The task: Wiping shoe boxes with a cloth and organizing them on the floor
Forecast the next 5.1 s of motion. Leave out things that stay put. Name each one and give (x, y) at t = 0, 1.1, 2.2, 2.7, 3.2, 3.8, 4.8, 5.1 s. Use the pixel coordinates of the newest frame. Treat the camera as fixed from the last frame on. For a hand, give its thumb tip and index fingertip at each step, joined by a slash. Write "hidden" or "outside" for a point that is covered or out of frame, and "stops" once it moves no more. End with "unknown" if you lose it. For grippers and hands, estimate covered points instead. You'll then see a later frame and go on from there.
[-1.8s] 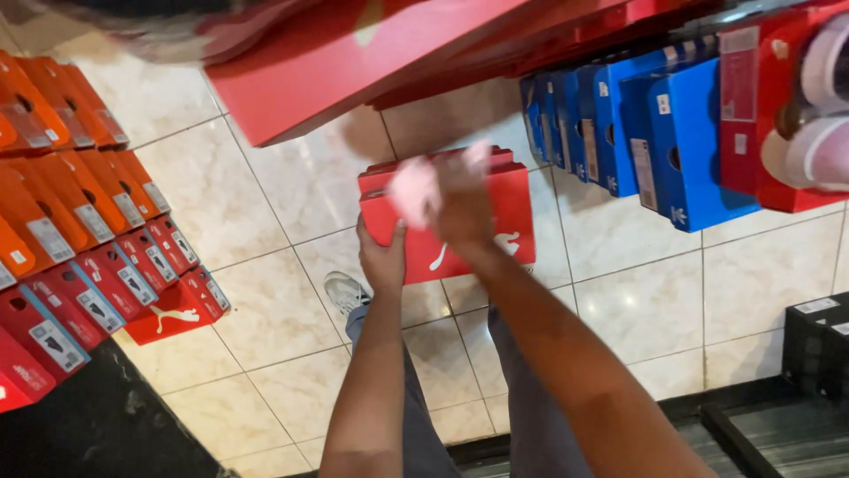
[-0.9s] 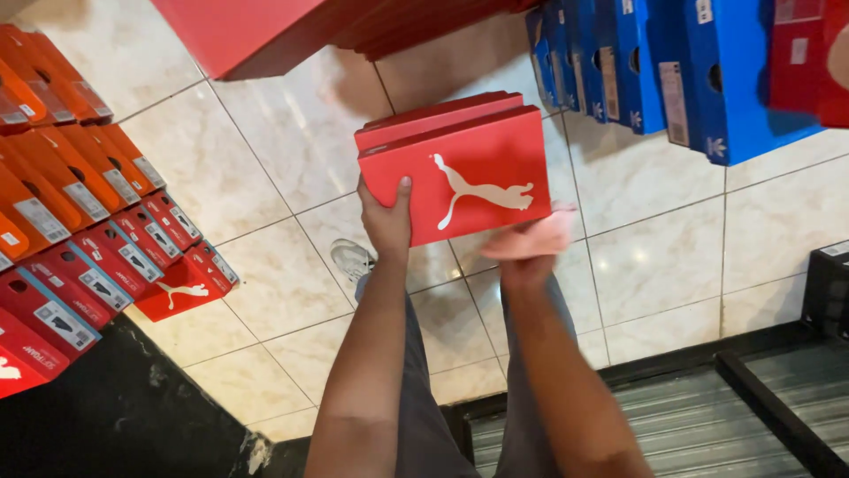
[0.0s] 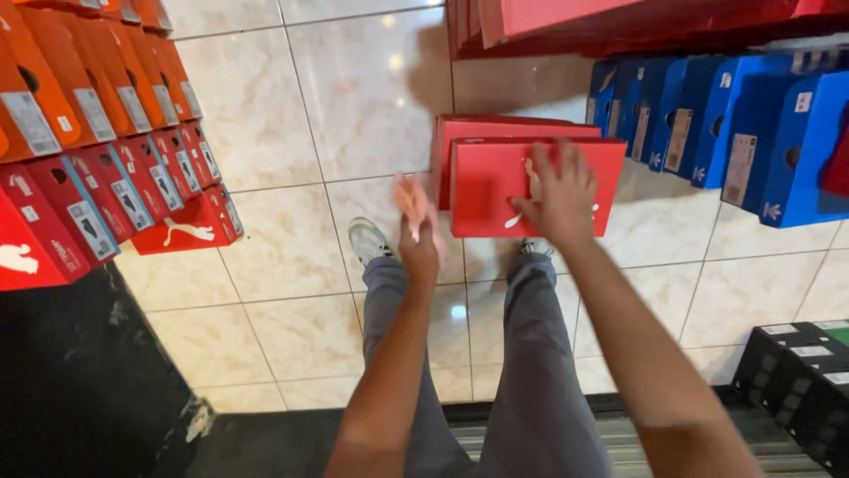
pink cloth: (414, 203) (413, 251) (554, 257) (780, 339) (591, 255) (483, 339) (274, 409) (261, 348)
red Puma shoe box: (533, 187) (550, 221) (544, 241) (557, 222) (536, 198) (406, 296) (205, 373) (194, 324)
left hand: (430, 218)/(415, 203) (428, 288)/(433, 292) (456, 274)/(450, 254) (432, 252)/(450, 239) (462, 196)/(437, 185) (352, 264)/(344, 254) (181, 346)/(190, 339) (170, 322)/(178, 317)
right hand: (513, 203)/(535, 143) (551, 303)/(576, 280) (550, 280)/(543, 256) (748, 275)/(694, 302) (580, 223)/(585, 206) (466, 322)/(480, 293) (251, 395)/(288, 354) (233, 347)/(261, 317)

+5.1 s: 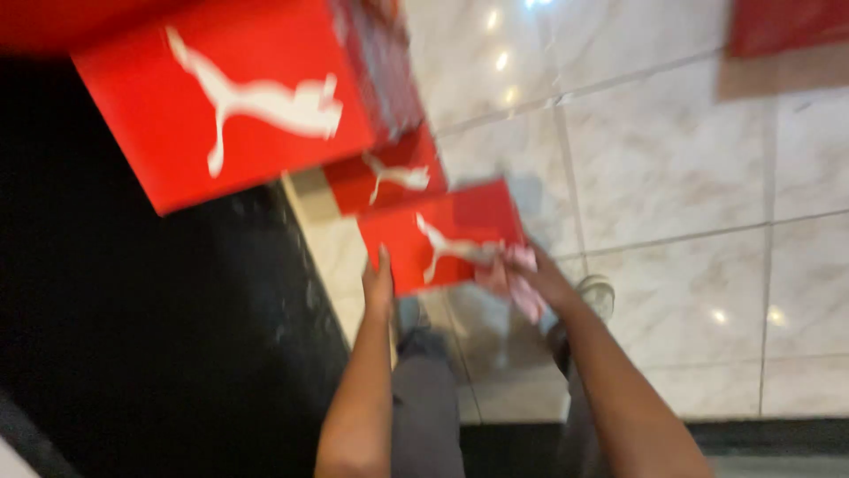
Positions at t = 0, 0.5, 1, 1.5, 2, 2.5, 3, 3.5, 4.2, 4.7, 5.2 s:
pink cloth: (517, 279) (448, 239) (460, 249) (568, 353) outside outside outside outside outside outside outside
red Puma shoe box: (443, 239) (383, 214) (763, 116) stops
left hand: (382, 259)/(379, 260) (354, 209)/(349, 216) (353, 251)/(346, 250) (564, 351)/(564, 345) outside outside outside outside outside outside outside
right hand: (488, 273)/(504, 242) (436, 218)/(452, 204) (464, 240)/(482, 226) (597, 379)/(591, 345) outside outside outside outside outside outside outside

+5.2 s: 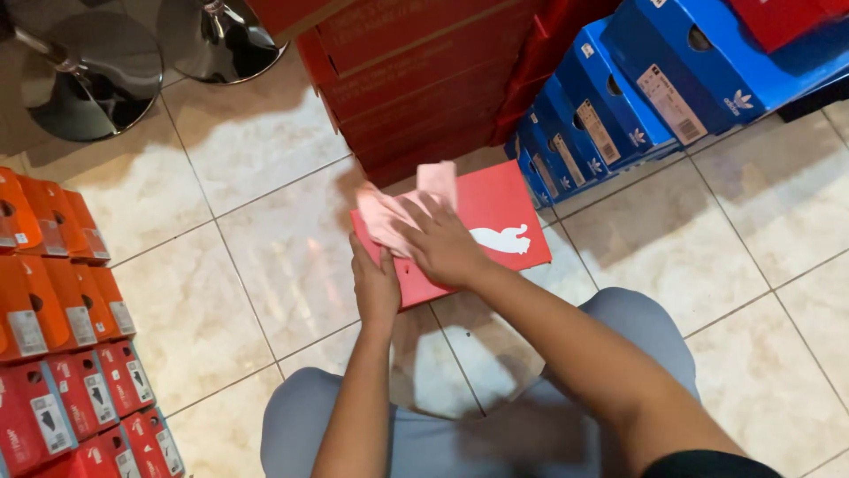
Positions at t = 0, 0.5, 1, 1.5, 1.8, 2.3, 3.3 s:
pink cloth: (401, 212) (531, 214) (357, 308) (366, 251) (342, 248) (359, 314) (444, 363)
red Puma shoe box: (451, 235) (451, 235) (451, 235) (451, 235) (451, 235) (428, 242) (456, 307)
left hand: (384, 246)/(353, 233) (388, 243)/(356, 230) (387, 243)/(354, 228) (373, 261)/(368, 268) (346, 242)/(346, 236) (349, 263)/(349, 267) (438, 406)/(425, 333)
right hand: (417, 244)/(399, 215) (543, 217)/(541, 218) (396, 309)/(385, 306) (443, 244)/(433, 235) (434, 213)/(443, 164) (425, 226)/(438, 179) (496, 450)/(480, 370)

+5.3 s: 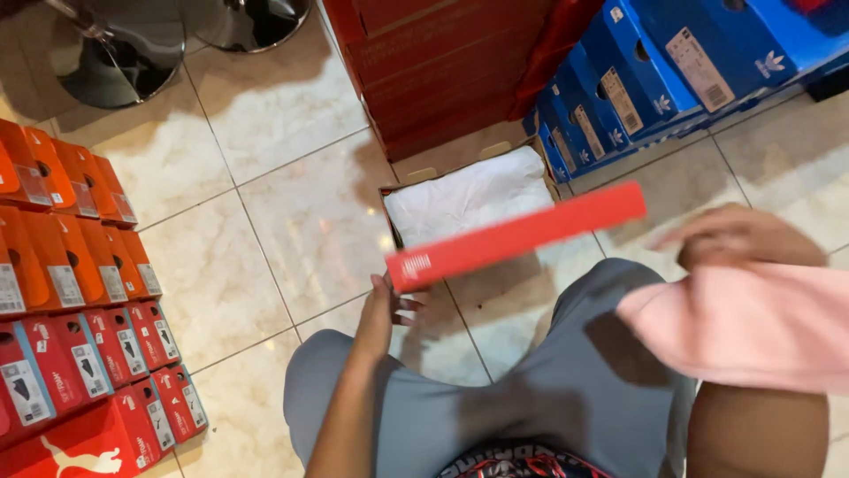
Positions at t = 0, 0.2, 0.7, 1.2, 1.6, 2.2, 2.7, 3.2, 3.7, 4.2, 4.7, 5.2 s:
pink cloth: (743, 325) (587, 252) (572, 255) (568, 385) outside outside outside outside outside (529, 329) (430, 221) (415, 208)
red Puma shoe box: (484, 219) (476, 203) (476, 208) (453, 304) (329, 460) (102, 476) outside outside stops
left hand: (377, 275)/(405, 259) (407, 240)/(396, 252) (409, 230)/(390, 229) (349, 343)/(327, 326) outside outside outside outside outside (460, 315)/(450, 291) (404, 235)/(383, 220) (403, 231)/(385, 217)
right hand: (669, 276)/(672, 241) (572, 219)/(585, 212) (532, 230)/(544, 218) (519, 340)/(525, 320) outside/(417, 461) outside/(155, 455) outside/(139, 459) outside outside (566, 325)/(572, 295) (434, 243)/(433, 202) (388, 192)/(407, 189)

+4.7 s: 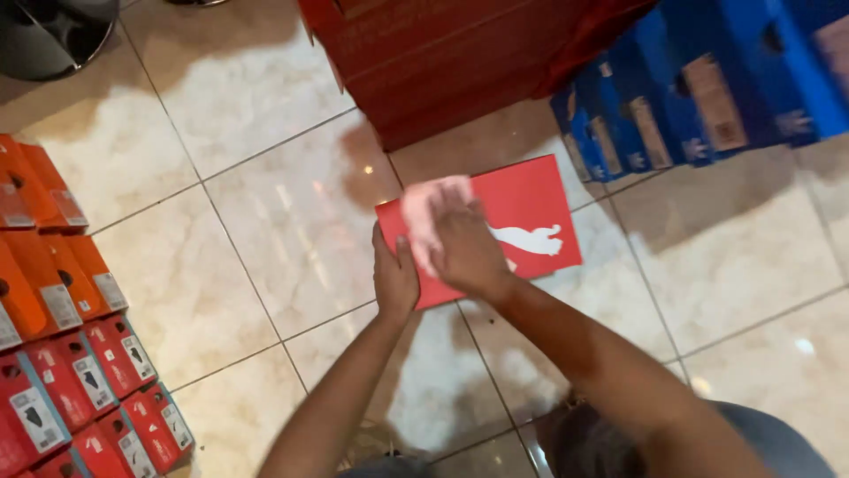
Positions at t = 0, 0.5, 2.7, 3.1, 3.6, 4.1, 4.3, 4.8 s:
pink cloth: (431, 215) (414, 195) (544, 164) (581, 229) (430, 300) (439, 299) (368, 259) (386, 250)
left hand: (403, 231)/(378, 211) (401, 227)/(380, 209) (402, 228)/(382, 212) (402, 228)/(382, 212) (403, 221)/(382, 205) (435, 308)/(431, 267) (367, 248)/(355, 224) (377, 238)/(375, 230)
right hand: (437, 239)/(435, 193) (382, 180)/(404, 171) (550, 163)/(560, 132) (590, 221)/(572, 220) (435, 268)/(429, 269) (440, 272)/(432, 270) (461, 236)/(460, 200) (463, 233)/(466, 165)

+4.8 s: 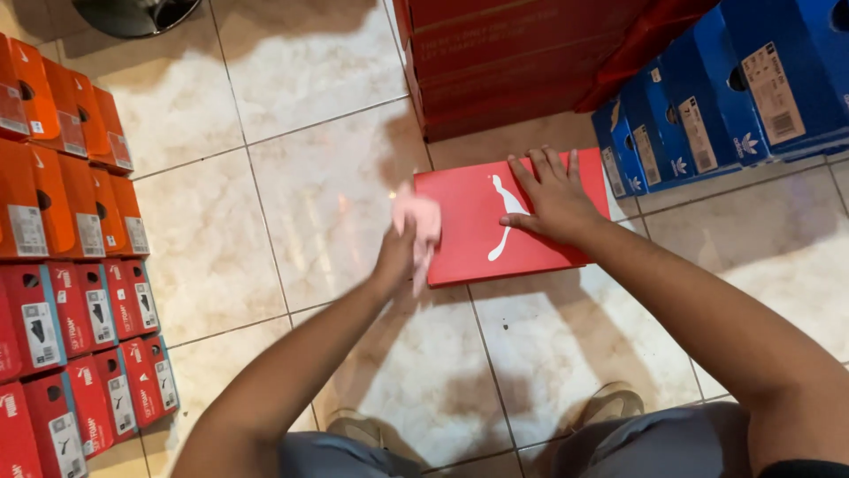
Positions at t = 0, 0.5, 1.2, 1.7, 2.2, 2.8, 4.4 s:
pink cloth: (419, 231) (399, 280) (422, 273) (415, 274) (424, 252) (514, 291) (690, 257)
red Puma shoe box: (511, 218) (511, 218) (512, 216) (514, 216) (525, 264) (523, 267) (518, 204)
left hand: (414, 215)/(410, 213) (398, 250)/(402, 263) (406, 238)/(405, 247) (405, 238)/(404, 241) (438, 225)/(422, 197) (417, 256)/(399, 241) (390, 235)/(415, 219)
right hand: (500, 219)/(512, 155) (500, 217)/(523, 154) (500, 201)/(517, 148) (503, 205)/(516, 143) (581, 347)/(571, 322) (530, 314)/(495, 268) (657, 211)/(643, 233)

